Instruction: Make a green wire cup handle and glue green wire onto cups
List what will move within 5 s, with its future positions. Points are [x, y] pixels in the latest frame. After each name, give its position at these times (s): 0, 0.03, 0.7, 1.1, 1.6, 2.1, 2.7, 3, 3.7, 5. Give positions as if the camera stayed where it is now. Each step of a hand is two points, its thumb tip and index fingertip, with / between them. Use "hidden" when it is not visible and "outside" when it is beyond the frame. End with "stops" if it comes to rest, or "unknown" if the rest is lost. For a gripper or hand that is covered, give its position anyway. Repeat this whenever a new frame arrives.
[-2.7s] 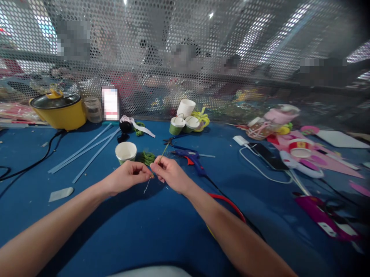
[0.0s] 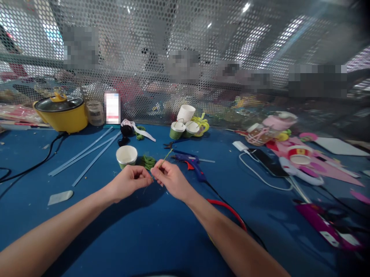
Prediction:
left hand: [153, 180]/[148, 184] [153, 180]/[149, 184] [154, 180]/[150, 184] [154, 180]/[147, 184] [150, 180]/[145, 183] [151, 179]/[145, 182] [151, 180]/[146, 183] [152, 180]/[145, 183] [151, 180]/[145, 183] [152, 188]/[145, 188]
right hand: [150, 168]/[155, 174] [150, 168]/[155, 174] [150, 169]/[154, 175] [149, 172]/[153, 176] [148, 169]/[155, 176] [147, 169]/[151, 173] [147, 169]/[154, 174] [147, 169]/[156, 175] [147, 170]/[153, 175] [143, 173]/[150, 179]

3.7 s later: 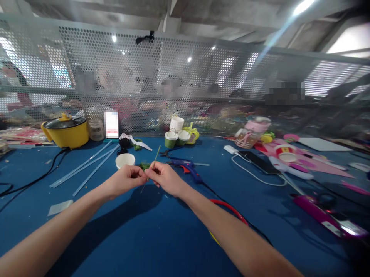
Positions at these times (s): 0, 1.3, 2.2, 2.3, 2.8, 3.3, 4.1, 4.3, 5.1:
left hand: [148, 179]/[143, 183] [150, 187]/[143, 189] [149, 187]/[143, 189] [149, 187]/[143, 190] [147, 186]/[142, 189] [146, 185]/[140, 189] [148, 187]/[143, 189] stops

